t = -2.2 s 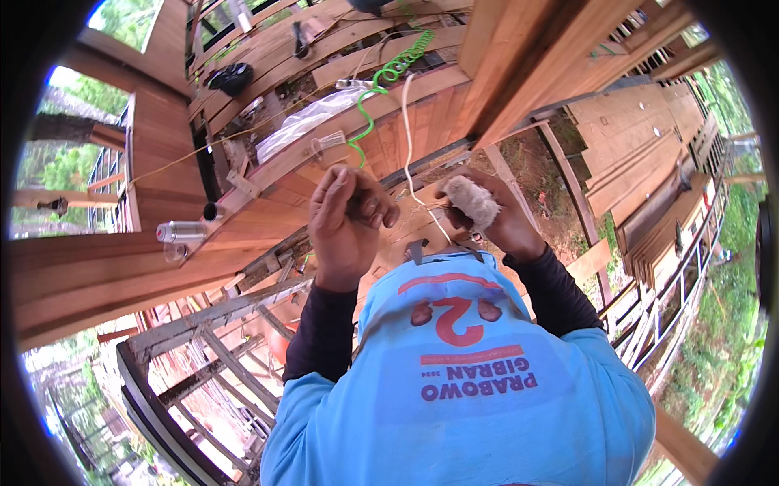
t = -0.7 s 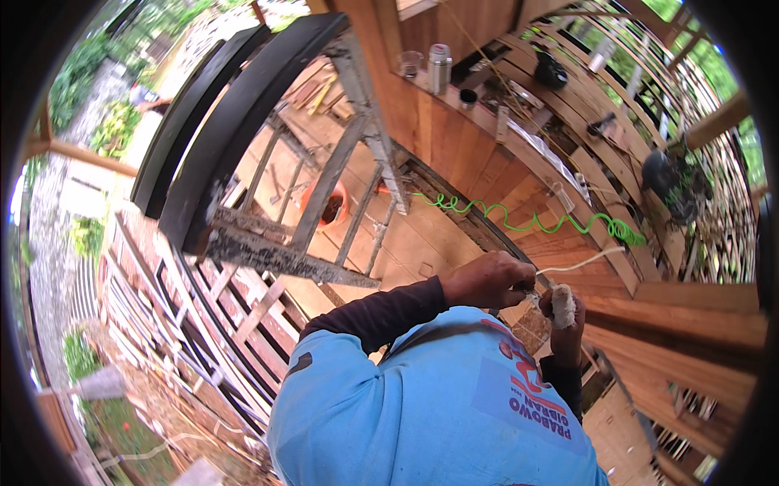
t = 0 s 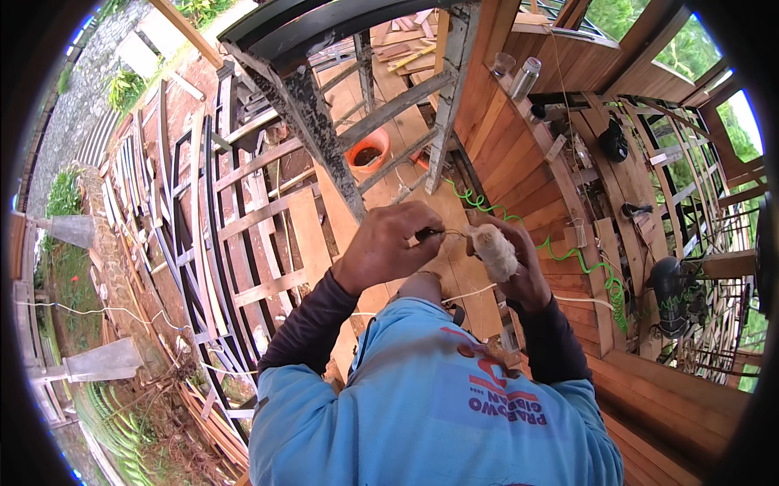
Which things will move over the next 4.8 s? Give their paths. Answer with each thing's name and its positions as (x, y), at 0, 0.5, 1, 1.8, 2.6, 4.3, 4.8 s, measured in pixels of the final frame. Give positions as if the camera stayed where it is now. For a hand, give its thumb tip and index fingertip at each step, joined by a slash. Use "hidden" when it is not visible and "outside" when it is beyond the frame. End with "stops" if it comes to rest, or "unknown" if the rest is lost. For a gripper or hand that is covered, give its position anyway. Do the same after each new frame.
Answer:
spool of white string: (494, 252) (386, 171) (341, 59) (338, 40) (342, 45) (597, 283) (699, 361)
left hand: (436, 238)/(436, 231) (325, 186)/(320, 182) (289, 97)/(287, 94) (284, 79)/(285, 75) (285, 81)/(286, 76) unknown
right hand: (479, 253)/(480, 243) (370, 181)/(359, 181) (323, 81)/(320, 89) (315, 51)/(325, 68) (324, 64)/(328, 67) (603, 271)/(592, 266) (699, 363)/(712, 355)

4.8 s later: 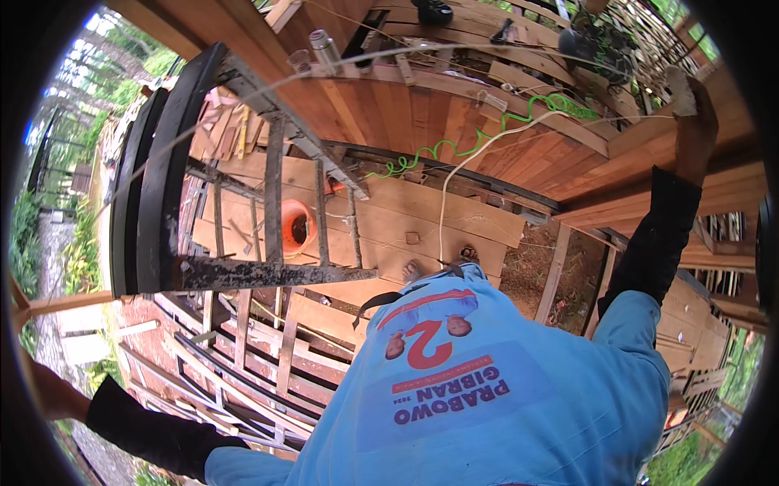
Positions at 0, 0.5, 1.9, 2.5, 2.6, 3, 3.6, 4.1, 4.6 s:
spool of white string: (682, 92) hidden hidden (542, 144) (526, 162) (529, 176) (390, 263) (346, 326) (334, 341)

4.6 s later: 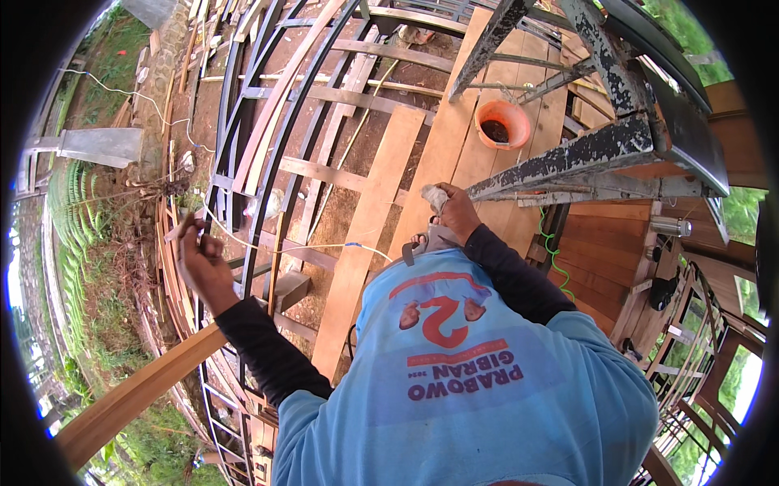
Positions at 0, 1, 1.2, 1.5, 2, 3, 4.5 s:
spool of white string: (435, 198) (437, 126) (437, 94) (436, 64) (439, 50) (477, 33) (641, 7)
left hand: (191, 228)/(190, 215) (245, 74)/(250, 66) (219, 56)/(224, 46) (210, 31)/(210, 16) outside outside outside
right hand: (427, 191)/(423, 197) (434, 122)/(429, 121) (433, 92)/(428, 88) (433, 61)/(427, 59) (433, 42)/(430, 46) (482, 29)/(478, 33) (640, 2)/(643, 8)

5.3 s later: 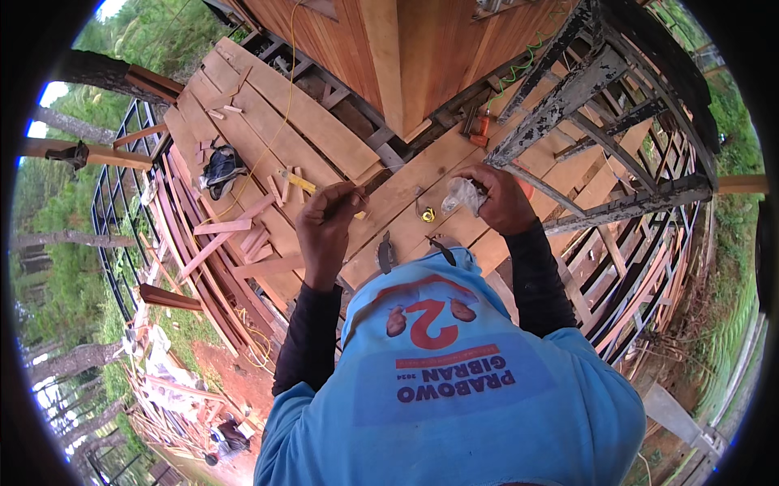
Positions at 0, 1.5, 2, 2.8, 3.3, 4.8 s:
spool of white string: (465, 194) (408, 215) (393, 219) (386, 188) (433, 195) (653, 31)
left hand: (353, 200)/(353, 185) (331, 225)/(332, 203) (353, 226)/(357, 220) (338, 193)/(344, 197) (159, 195)/(163, 195) (145, 279)/(147, 279)
right hand: (458, 192)/(458, 179) (399, 202)/(378, 217) (383, 208)/(368, 214) (381, 175)/(362, 184) (418, 191)/(416, 190) (625, 7)/(632, 6)

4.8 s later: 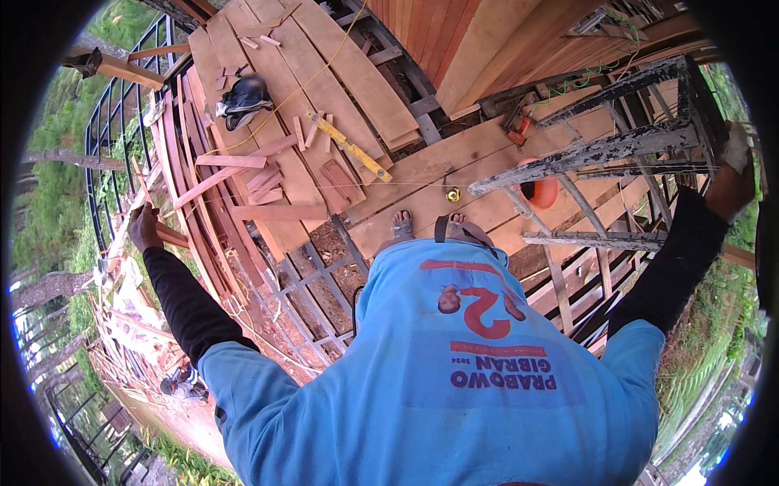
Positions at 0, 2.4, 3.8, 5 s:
spool of white string: (735, 147) (491, 219) (438, 168) (444, 161)
right hand: (728, 127)/(728, 122) (490, 220)/(484, 219) (438, 170)/(442, 168) (444, 158)/(440, 155)

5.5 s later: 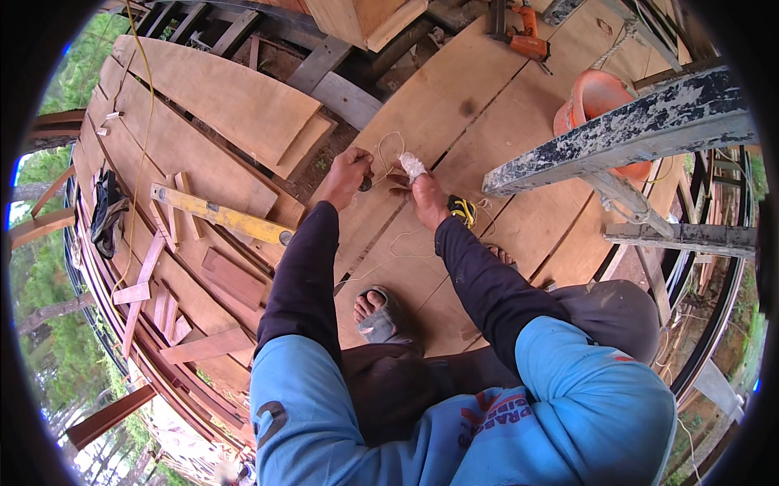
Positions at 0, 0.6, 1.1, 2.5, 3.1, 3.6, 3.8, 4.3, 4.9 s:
spool of white string: (411, 165) (413, 165) (426, 159) (419, 149) (421, 153) (421, 155) (422, 156) (419, 157) (425, 157)
left hand: (370, 156)/(371, 160) (382, 159)/(382, 162) (387, 161)/(389, 158) (392, 159)/(391, 157) stops
right hand: (407, 157)/(394, 161) (407, 156)/(392, 160) (421, 151)/(409, 154) (416, 146)/(409, 141) (414, 145)/(403, 149) (414, 148)/(403, 153) (415, 149)/(404, 153) (412, 152)/(401, 153) (417, 152)/(407, 151)

